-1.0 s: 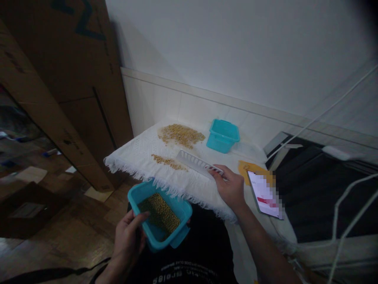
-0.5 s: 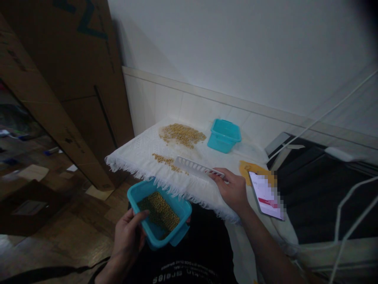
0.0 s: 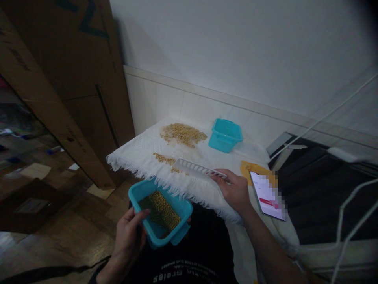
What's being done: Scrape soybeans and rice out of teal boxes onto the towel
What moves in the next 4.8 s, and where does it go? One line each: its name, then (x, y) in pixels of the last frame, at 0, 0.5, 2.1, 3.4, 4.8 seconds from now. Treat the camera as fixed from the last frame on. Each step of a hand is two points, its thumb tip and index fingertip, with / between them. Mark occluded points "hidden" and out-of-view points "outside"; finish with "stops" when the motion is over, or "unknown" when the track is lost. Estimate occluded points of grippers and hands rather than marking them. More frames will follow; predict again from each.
white slotted plastic scraper: (201, 170) (201, 172) (256, 156) (207, 180) (199, 181)
right hand: (214, 174)/(211, 173) (213, 175)/(211, 174) (265, 166)/(267, 164) (222, 182)/(221, 182) (213, 187)/(211, 187)

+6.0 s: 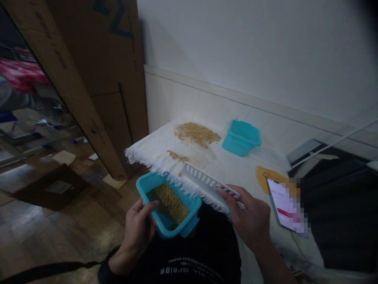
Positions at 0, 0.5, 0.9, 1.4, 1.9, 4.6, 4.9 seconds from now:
white slotted plastic scraper: (207, 185) (211, 177) (204, 178) (210, 172) (213, 169) hidden (197, 148)
right hand: (224, 190)/(220, 189) (224, 185)/(222, 183) (218, 183)/(215, 182) (222, 182)/(221, 181) (224, 167)/(225, 169) unknown

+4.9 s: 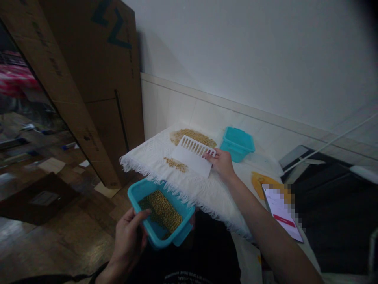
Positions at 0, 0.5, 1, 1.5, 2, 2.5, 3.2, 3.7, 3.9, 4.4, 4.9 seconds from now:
white slotted plastic scraper: (194, 155) (210, 158) (218, 164) (205, 153) (197, 163) (198, 170) (202, 178) (206, 185) (205, 185) (203, 187) (195, 185)
right hand: (202, 153)/(204, 154) (219, 157)/(219, 158) (227, 164)/(227, 166) (216, 155)/(216, 156) (206, 170)/(204, 169) (209, 175)/(207, 175) (214, 185)/(212, 184) (219, 191)/(217, 190) (219, 191)/(217, 191) (218, 194)/(215, 193) (208, 191)/(206, 190)

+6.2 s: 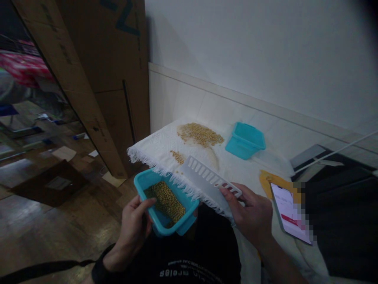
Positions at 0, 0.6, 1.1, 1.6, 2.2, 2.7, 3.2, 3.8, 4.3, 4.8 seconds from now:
white slotted plastic scraper: (209, 180) (211, 187) (218, 188) (223, 188) (214, 185) (203, 180) (197, 164) (201, 152) (186, 131) (182, 139)
left hand: (156, 198)/(150, 207) (156, 198)/(150, 207) (156, 197)/(151, 206) (156, 197)/(150, 206) (156, 198)/(151, 206) (155, 197)/(150, 206) (156, 197)/(150, 206) (156, 196)/(150, 206) (156, 195)/(152, 201) (152, 193)/(148, 199)
right hand: (224, 187)/(222, 186) (226, 196)/(224, 195) (232, 195)/(230, 194) (235, 193)/(235, 193) (225, 191)/(225, 191) (217, 186)/(216, 185) (208, 166)/(209, 168) (210, 150)/(212, 151) (192, 131)/(194, 129) (190, 139)/(192, 140)

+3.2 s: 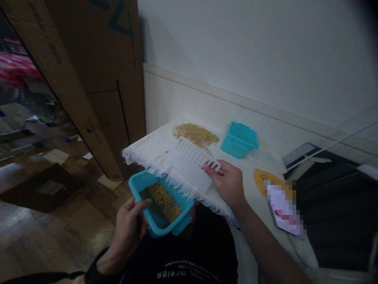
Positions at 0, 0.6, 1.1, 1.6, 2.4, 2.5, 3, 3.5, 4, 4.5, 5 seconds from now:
teal plastic box with soybeans: (162, 203) (161, 202) (161, 202) (156, 199) (158, 200) (158, 200) (152, 196) (147, 193) stops
white slotted plastic scraper: (193, 164) (196, 152) (182, 132) (178, 140) (189, 148) (194, 148) (176, 151) (174, 150) (172, 152) (170, 157) (183, 151)
left hand: (152, 199)/(146, 207) (152, 198)/(146, 207) (151, 196)/(148, 203) (148, 194)/(144, 201) (149, 196)/(143, 202) (149, 196)/(144, 204) (143, 192)/(138, 201) (139, 191)/(133, 199) stops
right hand: (203, 166)/(204, 167) (205, 150)/(208, 151) (187, 131)/(189, 130) (185, 139)/(187, 140) (201, 151)/(199, 150) (203, 151)/(203, 150) (185, 156)/(183, 155) (183, 155)/(181, 153) (183, 156)/(181, 155) (182, 161)/(178, 158) (192, 156)/(190, 154)

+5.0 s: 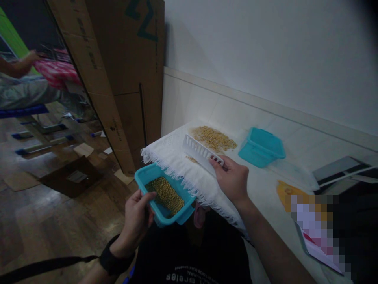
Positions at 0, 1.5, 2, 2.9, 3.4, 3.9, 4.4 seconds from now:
white slotted plastic scraper: (202, 155) (197, 154) (194, 156) (203, 156) (201, 159) (212, 166) (217, 169)
right hand: (211, 161)/(209, 159) (207, 159)/(205, 158) (205, 161)/(203, 160) (213, 159)/(212, 158) (212, 161)/(210, 160) (223, 171)/(222, 170) (230, 175)/(230, 174)

